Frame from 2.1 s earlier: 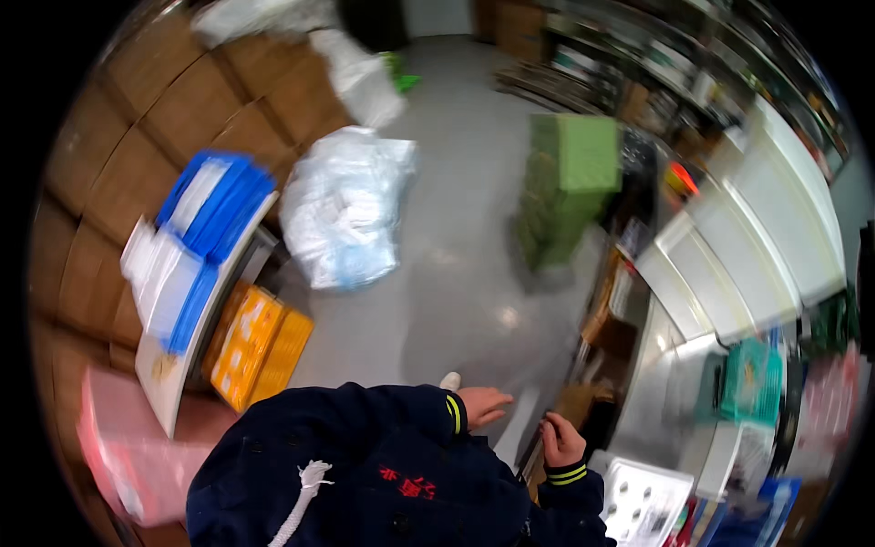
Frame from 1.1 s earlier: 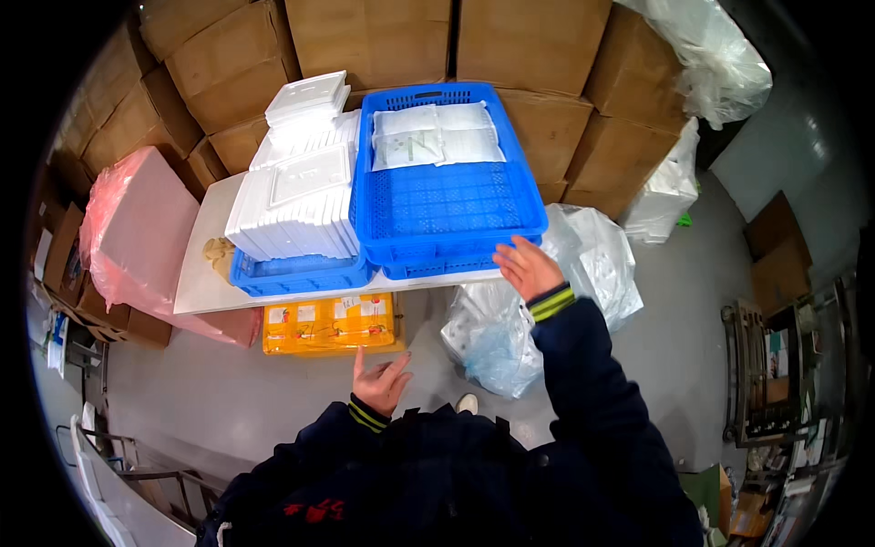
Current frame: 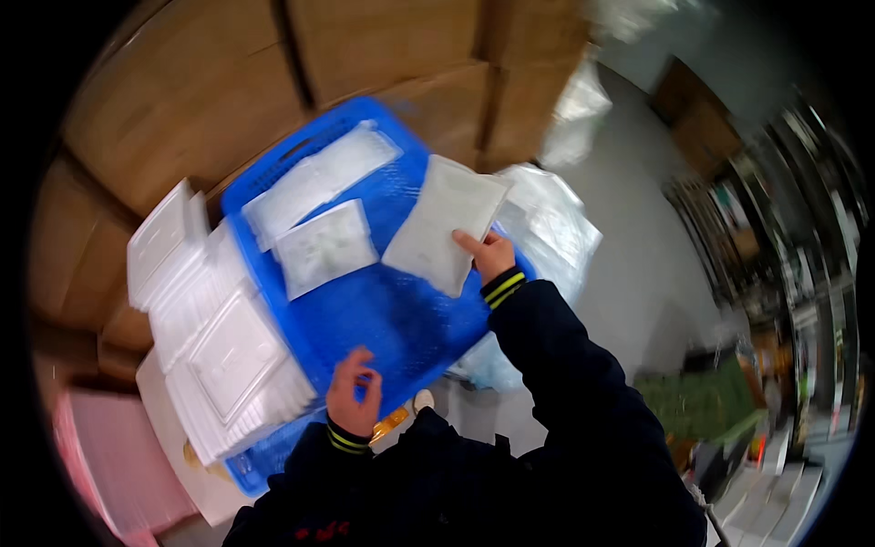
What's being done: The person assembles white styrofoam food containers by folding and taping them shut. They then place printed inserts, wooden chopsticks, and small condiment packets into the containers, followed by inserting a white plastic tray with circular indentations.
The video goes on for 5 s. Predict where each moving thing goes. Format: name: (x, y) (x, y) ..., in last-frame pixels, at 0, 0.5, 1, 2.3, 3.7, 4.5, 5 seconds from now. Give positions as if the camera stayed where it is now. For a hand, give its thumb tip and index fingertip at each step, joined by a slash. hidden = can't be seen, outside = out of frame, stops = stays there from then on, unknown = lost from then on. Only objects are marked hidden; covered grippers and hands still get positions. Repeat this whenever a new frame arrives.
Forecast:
white ice pack: (446, 223) (624, 543) outside outside hidden hidden hidden
left hand: (377, 378)/(364, 351) (587, 518)/(595, 506) outside outside outside outside outside
right hand: (456, 235)/(458, 234) (601, 533)/(601, 518) outside outside outside outside outside

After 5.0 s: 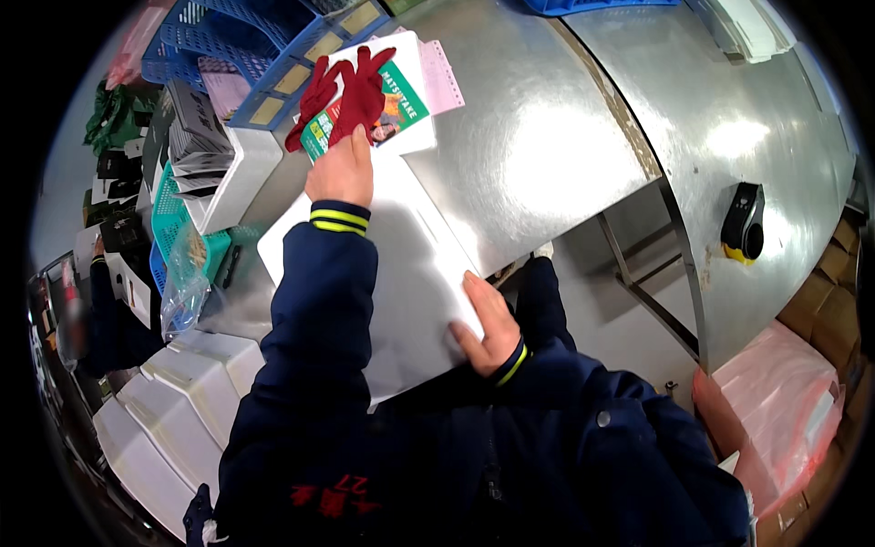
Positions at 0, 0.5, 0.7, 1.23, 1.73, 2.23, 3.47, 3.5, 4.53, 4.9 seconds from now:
white foam box with indented tray: (403, 284) (403, 284) (403, 284) (403, 284) (403, 284) (403, 284) (403, 284) (403, 284) (368, 277) (346, 278)
white foam lid: (381, 278) (385, 269) (379, 269) (379, 269) (379, 269) (379, 269) (379, 269) (379, 269) (352, 268) (331, 274)
black dispenser with yellow tape: (742, 224) (742, 224) (742, 224) (711, 194) (445, 152) (455, 197) (534, 366) (534, 370) (494, 330) (415, 201)
left hand: (363, 129)/(356, 153) (355, 131)/(356, 150) (333, 145)/(332, 165) (357, 136)/(351, 149) (349, 138)/(345, 151) (357, 130)/(351, 157) (435, 283)/(403, 250) (435, 285)/(402, 252) (257, 224)/(253, 233) (378, 258)/(336, 235)
right hand: (457, 327)/(469, 284) (460, 322)/(465, 279) (586, 249)/(609, 219) (708, 217)/(717, 210) (483, 111)/(468, 135) (483, 147)/(468, 173) (556, 335)/(534, 338) (556, 341)/(532, 342) (541, 301)/(517, 323) (434, 146)/(423, 160)

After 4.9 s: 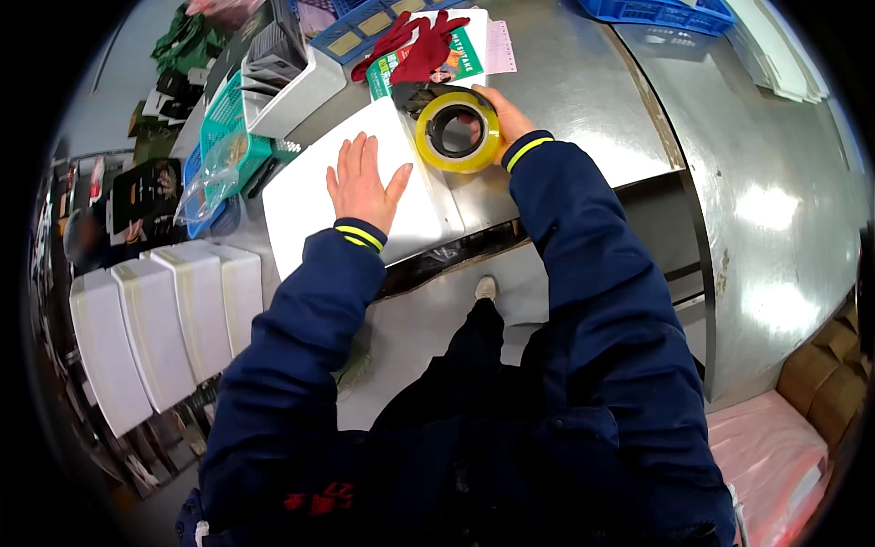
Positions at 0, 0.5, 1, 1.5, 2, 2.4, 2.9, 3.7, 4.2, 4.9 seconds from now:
white foam box with indented tray: (366, 198) (366, 200) (366, 200) (366, 200) (373, 205) (352, 231) (353, 217) (354, 205) (354, 205) (355, 218)
white foam lid: (353, 194) (355, 196) (355, 196) (355, 196) (370, 198) (339, 225) (339, 214) (345, 200) (345, 200) (350, 213)
black dispenser with yellow tape: (451, 126) (453, 127) (475, 165) (515, 301) (479, 305) (462, 200) (404, 134) (406, 137) (485, 320) (451, 336)
left hand: (404, 169)/(371, 140) (397, 167)/(375, 141) (404, 167)/(412, 135) (414, 161)/(430, 134) (374, 87)/(371, 87) (284, 199)/(280, 209) (361, 144)/(348, 126) (379, 197)/(366, 173) (383, 195)/(396, 163) (357, 114)/(359, 110)
right hand: (478, 86)/(466, 97) (469, 90)/(457, 100) (500, 131)/(480, 141) (515, 294)/(493, 290) (501, 306)/(478, 296) (505, 175)/(486, 183) (433, 99)/(421, 109) (430, 97)/(419, 105) (498, 309)/(478, 304) (479, 335)/(461, 323)

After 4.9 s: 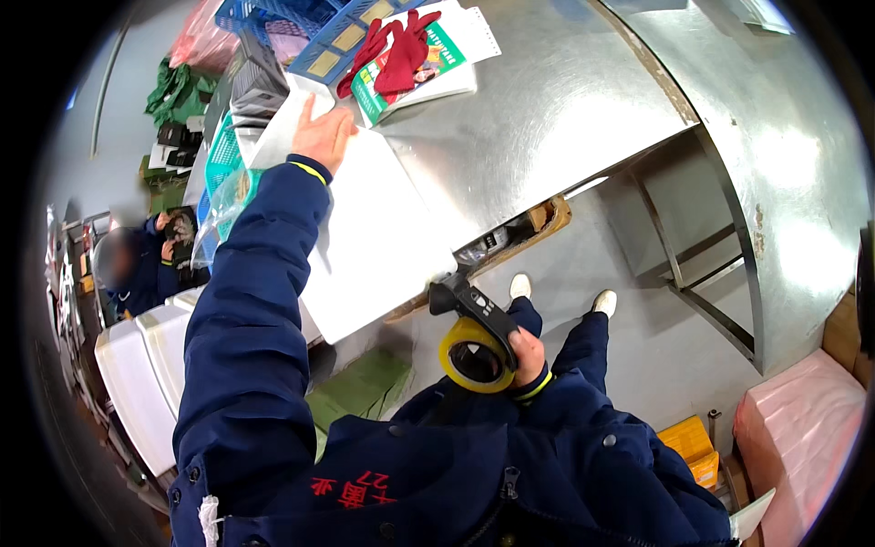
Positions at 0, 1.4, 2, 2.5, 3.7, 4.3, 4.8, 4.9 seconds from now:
black dispenser with yellow tape: (474, 341) (516, 287) (481, 295) (601, 94) (605, 101) stops
left hand: (348, 124)/(351, 120) (360, 138)/(357, 113) (394, 136)/(392, 127) (397, 125)/(395, 121) (444, 247)/(405, 184) (443, 244)/(405, 186) (438, 246)/(399, 190) unknown
right hand: (511, 335)/(490, 324) (547, 253)/(523, 260) (481, 280)/(485, 276) (598, 118)/(605, 88) (424, 481)/(388, 456) (501, 344)/(496, 335) (655, 309)/(658, 303) (674, 358)/(677, 354)

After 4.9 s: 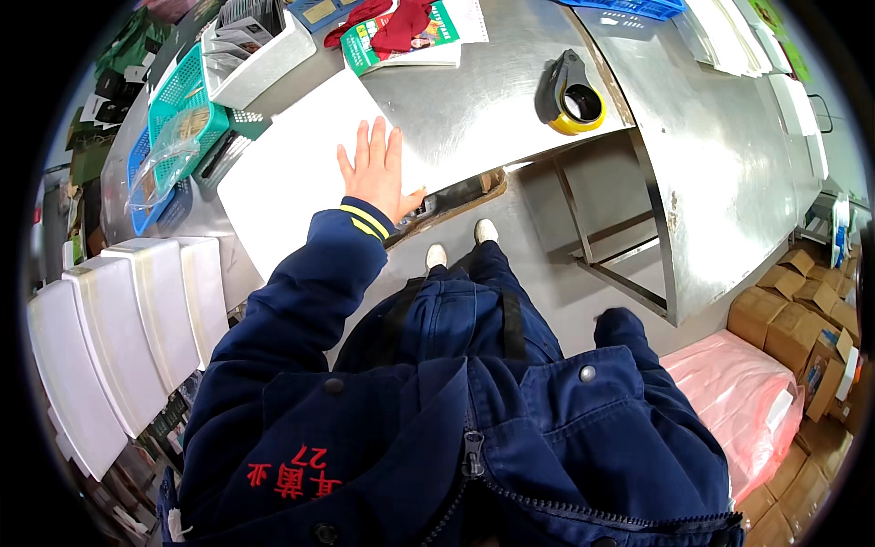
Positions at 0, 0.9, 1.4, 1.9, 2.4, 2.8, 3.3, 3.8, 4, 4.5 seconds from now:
white foam box with indented tray: (317, 172) (325, 176) (340, 169) (335, 169) (348, 135) (373, 139) (111, 159) hidden hidden hidden
white foam lid: (314, 168) (322, 173) (334, 165) (326, 157) (346, 109) (375, 125) (91, 125) hidden hidden hidden
right hand: (599, 318)/(600, 316) (396, 162)/(418, 137) (373, 51)/(376, 35) (453, 114)/(459, 122) (496, 100)/(476, 108) (492, 105)/(488, 116) outside/(261, 10) unknown

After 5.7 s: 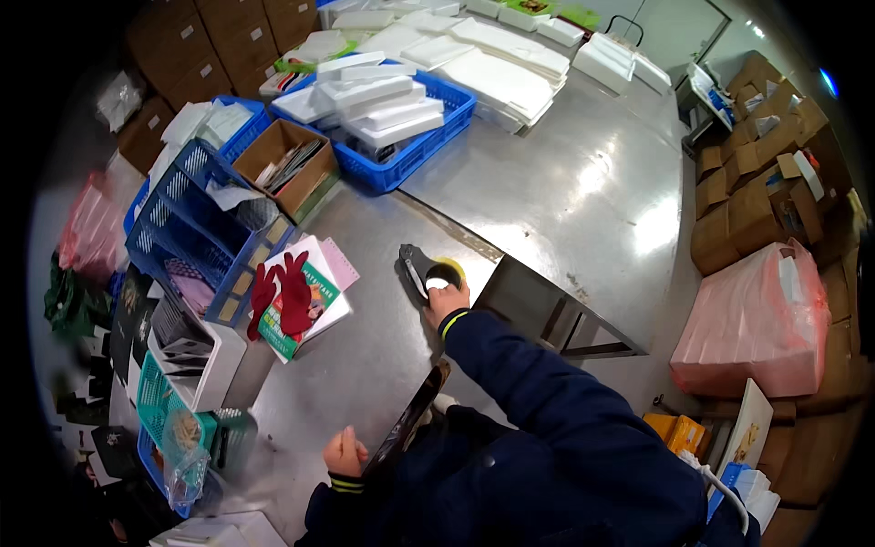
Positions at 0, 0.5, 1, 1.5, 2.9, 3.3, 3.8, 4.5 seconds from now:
black dispenser with yellow tape: (432, 276) (390, 214) stops
open white foam box with liner: (602, 67) (602, 67) (602, 67) (602, 67) (602, 67) (599, 69) (629, 101) (707, 264)
open white foam box with liner: (612, 52) (612, 52) (612, 52) (612, 52) (612, 52) (612, 58) (619, 75) (629, 156)
left hand: (346, 429)/(356, 448) (399, 404)/(401, 422) (592, 351)/(592, 336) (663, 297)/(658, 283) (640, 88)/(622, 97) (615, 87)/(608, 90) (646, 125)/(635, 131) (724, 290)/(713, 297)
right hand: (428, 307)/(435, 296) (425, 285)/(420, 266) (641, 413)/(640, 411) (701, 331)/(698, 328) (676, 111)/(670, 115) (626, 70)/(620, 76) (636, 88)/(631, 90) (649, 161)/(641, 166)

